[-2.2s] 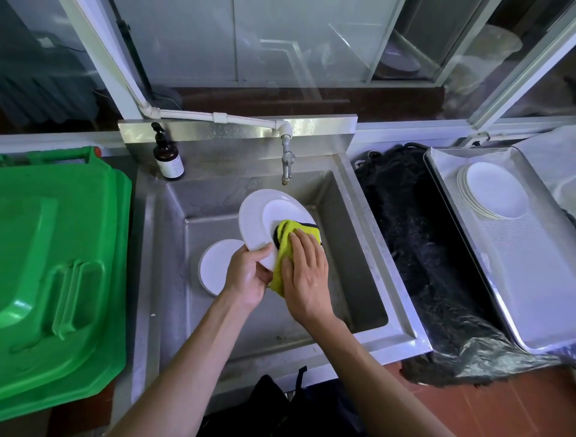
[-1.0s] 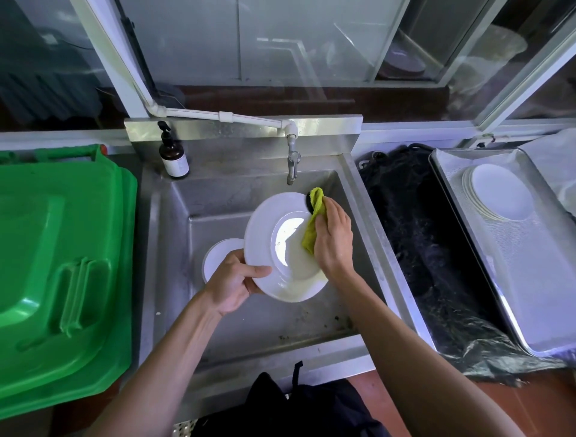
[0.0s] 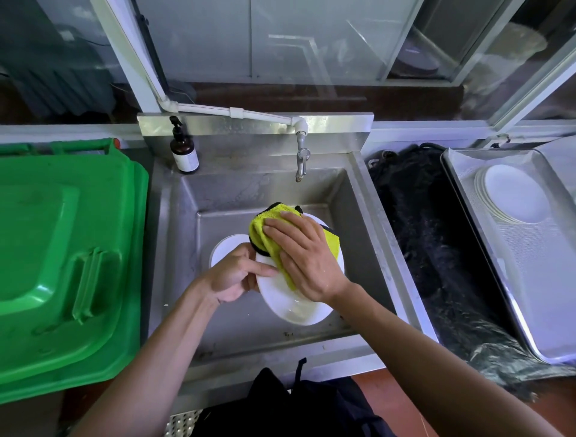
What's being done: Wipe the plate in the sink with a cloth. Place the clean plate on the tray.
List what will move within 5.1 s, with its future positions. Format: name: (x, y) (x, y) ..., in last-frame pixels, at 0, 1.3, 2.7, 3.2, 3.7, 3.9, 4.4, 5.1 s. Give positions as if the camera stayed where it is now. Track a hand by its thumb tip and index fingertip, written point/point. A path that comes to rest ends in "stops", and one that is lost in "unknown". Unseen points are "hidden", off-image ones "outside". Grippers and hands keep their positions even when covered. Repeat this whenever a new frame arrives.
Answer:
white plate: (300, 269) (296, 230) (303, 248) (335, 233) (431, 192) (473, 192) (535, 202) (523, 204)
yellow cloth with black trim: (286, 236) (306, 236) (328, 220) (346, 217) (460, 221) (505, 232) (564, 253) (560, 256)
left hand: (279, 273)/(286, 260) (289, 249)/(293, 235) (284, 265)/(293, 253) (326, 245)/(334, 239) (410, 206)/(414, 207) (453, 199)/(477, 191) (515, 206)/(542, 208) (495, 220)/(528, 211)
right hand: (283, 247)/(269, 225) (300, 247)/(302, 222) (335, 221)/(339, 203) (352, 222)/(349, 206) (471, 220)/(469, 205) (519, 233)/(517, 218) (575, 259)/(575, 243) (567, 261)/(568, 248)

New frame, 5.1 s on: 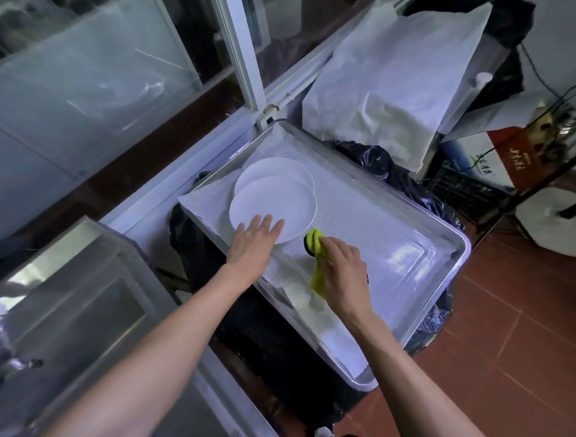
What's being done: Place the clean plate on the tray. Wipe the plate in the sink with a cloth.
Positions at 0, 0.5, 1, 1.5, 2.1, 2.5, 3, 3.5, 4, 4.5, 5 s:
white plate: (273, 209) (273, 191) stops
yellow cloth with black trim: (317, 258) (316, 253) (310, 250) (194, 297) outside outside outside outside outside outside outside
left hand: (256, 248)/(279, 214) (261, 233)/(278, 200) (257, 250)/(265, 234) (162, 335)/(167, 316) outside outside outside outside outside outside outside
right hand: (325, 259)/(320, 242) (323, 251)/(318, 238) (311, 246)/(305, 232) (191, 296)/(178, 277) outside outside outside outside outside outside outside

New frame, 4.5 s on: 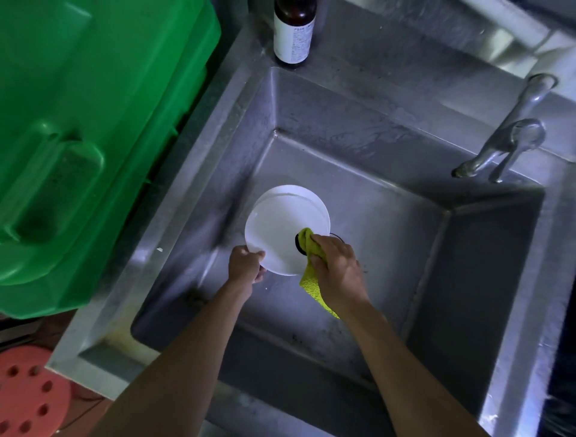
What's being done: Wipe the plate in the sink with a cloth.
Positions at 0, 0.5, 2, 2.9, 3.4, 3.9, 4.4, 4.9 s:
white plate: (287, 234) (276, 249) (395, 349) (378, 308) (370, 304) (358, 258) (348, 266) (347, 325)
yellow cloth with black trim: (313, 266) (314, 282) (360, 317) (450, 287) (376, 324) (326, 317) (407, 321) (421, 308)
left hand: (262, 254)/(262, 251) (263, 278)/(263, 259) (298, 361)/(337, 344) (292, 361)/(330, 320) (290, 356)/(333, 317) (274, 325)/(313, 269) (260, 331)/(294, 282) (262, 353)/(302, 321)
right hand: (316, 256)/(314, 238) (317, 272)/(316, 249) (330, 345)/(340, 271) (443, 297)/(492, 234) (366, 336)/(407, 273) (306, 336)/(330, 265) (393, 339)/(431, 285) (397, 312)/(429, 246)

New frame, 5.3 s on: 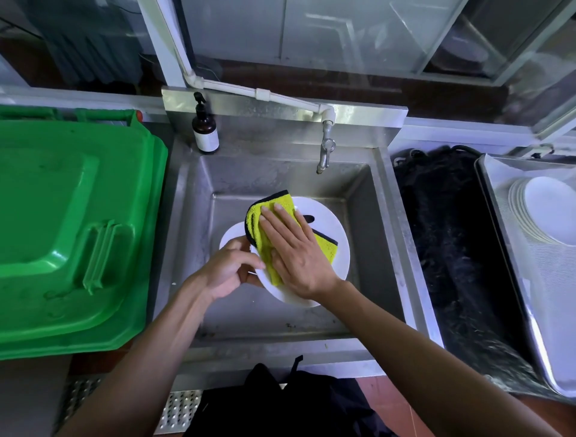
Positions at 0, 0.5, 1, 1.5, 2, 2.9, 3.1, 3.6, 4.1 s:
white plate: (301, 251) (303, 245) (302, 230) (293, 228) (288, 245) (285, 258) (300, 243) (297, 235) (278, 224)
yellow cloth with black trim: (281, 232) (301, 229) (316, 244) (324, 245) (325, 241) (321, 240) (336, 234) (331, 232) (325, 250)
left hand: (265, 266)/(276, 251) (272, 268)/(283, 248) (278, 261)/(285, 239) (265, 261)/(273, 243) (251, 259)/(266, 243) (263, 254)/(294, 237) (270, 250)/(276, 230) (274, 226)/(284, 234) (267, 230)/(265, 217)
right hand: (276, 250)/(266, 216) (291, 234)/(293, 206) (311, 251)/(320, 226) (328, 234)/(345, 214) (321, 231)/(334, 206) (326, 243)/(318, 228) (340, 240)/(337, 225) (335, 241)/(331, 224) (325, 250)/(320, 227)

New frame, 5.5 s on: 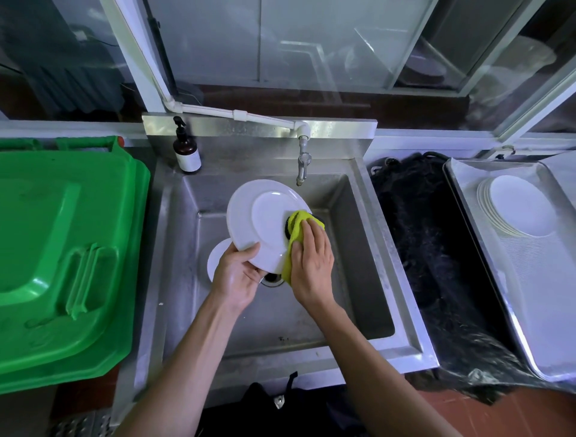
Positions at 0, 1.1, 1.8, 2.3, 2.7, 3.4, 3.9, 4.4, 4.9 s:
white plate: (270, 226) (292, 262) (289, 252) (285, 249) (281, 242) (273, 228) (265, 234) (268, 242) (287, 245)
yellow cloth with black trim: (300, 240) (288, 224) (275, 223) (285, 214) (295, 222) (296, 236) (299, 230) (294, 219) (300, 218)
left hand: (260, 246)/(262, 231) (275, 274)/(282, 257) (270, 263)/(275, 249) (271, 269)/(276, 249) (272, 263)/(276, 243) (264, 249)/(267, 233) (249, 258)/(255, 239) (248, 263)/(256, 249) (276, 253)/(281, 243)
right hand: (300, 243)/(306, 223) (278, 218)/(271, 202) (269, 235)/(256, 212) (296, 207)/(290, 189) (297, 228)/(302, 202) (292, 242)/(306, 218) (301, 232)/(311, 209) (299, 217)/(302, 198) (297, 220)/(294, 205)

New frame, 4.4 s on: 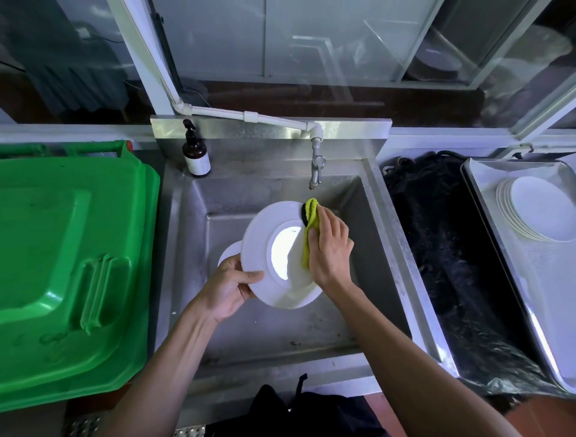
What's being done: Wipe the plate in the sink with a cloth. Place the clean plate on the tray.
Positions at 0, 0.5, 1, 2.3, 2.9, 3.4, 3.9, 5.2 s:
white plate: (285, 254) (306, 257) (387, 230) outside outside outside outside hidden
yellow cloth with black trim: (311, 228) (318, 228) (410, 234) outside outside outside (573, 283) (268, 265)
left hand: (265, 275)/(272, 260) (294, 265)/(298, 253) (378, 240)/(379, 236) outside (538, 309)/(573, 313) (564, 314)/(549, 312) (518, 281)/(518, 270) (231, 283)/(229, 276)
right hand: (316, 226)/(319, 205) (315, 230)/(311, 214) (416, 233)/(415, 216) outside outside outside outside (269, 259)/(263, 249)

